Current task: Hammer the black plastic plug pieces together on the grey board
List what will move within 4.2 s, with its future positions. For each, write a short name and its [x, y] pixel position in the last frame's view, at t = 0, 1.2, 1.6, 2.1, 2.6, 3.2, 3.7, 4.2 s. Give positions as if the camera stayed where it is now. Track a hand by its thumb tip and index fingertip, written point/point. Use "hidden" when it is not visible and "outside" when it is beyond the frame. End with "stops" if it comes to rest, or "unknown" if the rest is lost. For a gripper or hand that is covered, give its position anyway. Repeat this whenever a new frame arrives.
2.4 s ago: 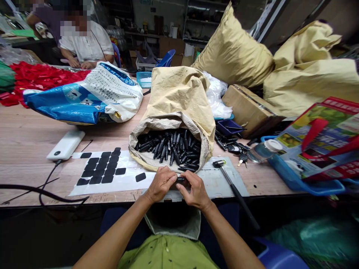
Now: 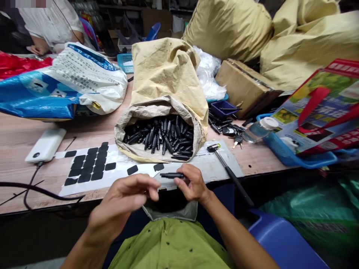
small hammer with black handle: [227, 167] [224, 160] [210, 174] [182, 177] [190, 175] [217, 148] [213, 142] [214, 142]
black plastic plug: hidden [152, 146] [172, 167] [170, 167] [172, 168] [171, 169] [172, 169] [177, 206]
right hand: [176, 181]/[177, 179] [226, 164]/[227, 164] [215, 181]/[211, 176] [191, 184]/[182, 172] [198, 180]/[192, 169] [220, 151]/[218, 145] [213, 144]/[214, 139] [213, 144]/[215, 140]

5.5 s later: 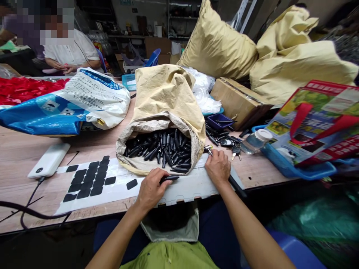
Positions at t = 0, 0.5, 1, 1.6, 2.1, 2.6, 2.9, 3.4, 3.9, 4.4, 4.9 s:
small hammer with black handle: [211, 154] [219, 153] [179, 178] [197, 173] [216, 156] [210, 148] stops
black plastic plug: [170, 178] [170, 179] [169, 178] [170, 179] [170, 178] [170, 179] [170, 179] [170, 179] [174, 221] hidden hidden
left hand: [169, 179]/[169, 176] [171, 181]/[170, 177] [172, 181]/[169, 178] [171, 181]/[169, 178] [172, 181]/[168, 178] [172, 181]/[168, 179] [172, 181]/[168, 178] [172, 180]/[169, 178] [174, 227]/[176, 220] [158, 167]/[158, 164] [156, 159]/[154, 157]
right hand: [211, 156]/[212, 152] [218, 155]/[216, 151] [181, 184]/[176, 174] [198, 175]/[195, 166] [216, 158]/[215, 152] [211, 152]/[211, 149] stops

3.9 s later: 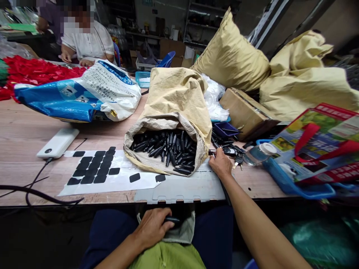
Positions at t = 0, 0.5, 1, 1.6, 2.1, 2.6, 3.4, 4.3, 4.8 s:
small hammer with black handle: [214, 155] [214, 156] [214, 156] [214, 157] [215, 158] [205, 165] [182, 180] [213, 157] [213, 157]
black plastic plug: hidden hidden [157, 152] [170, 179] stops
left hand: [171, 225]/[173, 220] [163, 165]/[163, 162] [162, 157]/[160, 154] [172, 180]/[173, 176] [171, 181]/[171, 176] [171, 180]/[171, 177] [172, 179]/[171, 177] [171, 177]/[171, 177] [170, 174]/[169, 180]

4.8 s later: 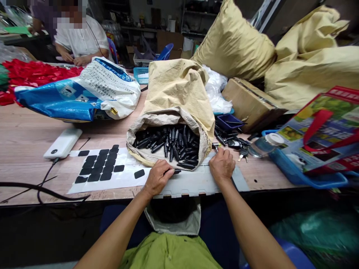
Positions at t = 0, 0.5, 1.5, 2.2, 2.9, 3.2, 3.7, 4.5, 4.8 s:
left hand: [174, 169]/[173, 175] [174, 170]/[173, 175] [167, 168]/[166, 166] [175, 175]/[175, 171] stops

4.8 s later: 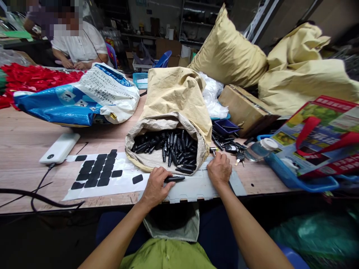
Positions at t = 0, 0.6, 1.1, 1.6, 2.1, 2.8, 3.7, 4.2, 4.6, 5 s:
small hammer with black handle: [214, 154] [214, 154] [214, 153] [226, 155] [182, 183] [210, 170] [215, 157] stops
black plastic plug: [175, 179] [175, 178] [174, 179] [174, 179] [172, 179] [174, 180] [179, 194] hidden hidden hidden
black plastic plug: [185, 170] [185, 170] [185, 170] [185, 170] [185, 170] [185, 170] [185, 170] [185, 170] [185, 171] [173, 181]
left hand: [173, 181]/[173, 177] [173, 181]/[173, 176] [174, 181]/[173, 177] [174, 181]/[173, 177] [173, 181]/[174, 177] [173, 182]/[173, 177] [177, 198]/[178, 194] [179, 214]/[183, 210] [184, 173]/[183, 169] [173, 182]/[171, 178]
right hand: [215, 159]/[216, 154] [215, 159]/[216, 154] [215, 159]/[216, 154] [226, 159]/[225, 152] [187, 189]/[179, 178] [213, 176]/[208, 166] [218, 162]/[218, 156] stops

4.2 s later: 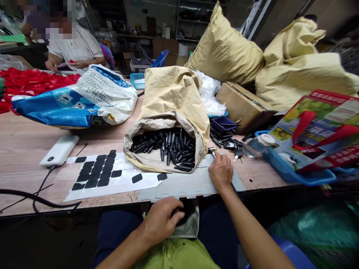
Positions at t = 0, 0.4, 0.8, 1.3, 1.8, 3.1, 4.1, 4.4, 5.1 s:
small hammer with black handle: [214, 154] [214, 154] [215, 155] [208, 164] [180, 180] [213, 149] stops
black plastic plug: [183, 169] [183, 169] [172, 179] [171, 178] [169, 178] [172, 178] hidden hidden hidden
left hand: [179, 211]/[183, 207] [183, 171]/[182, 167] [172, 180]/[170, 177] [173, 180]/[171, 176] [173, 180]/[172, 176] [174, 180]/[172, 176] [188, 224]/[191, 218] [183, 158]/[186, 155] [184, 170]/[183, 168]
right hand: [217, 159]/[216, 154] [216, 159]/[216, 154] [216, 159]/[216, 153] [209, 169]/[207, 161] [186, 185]/[179, 175] [215, 155]/[213, 150] stops

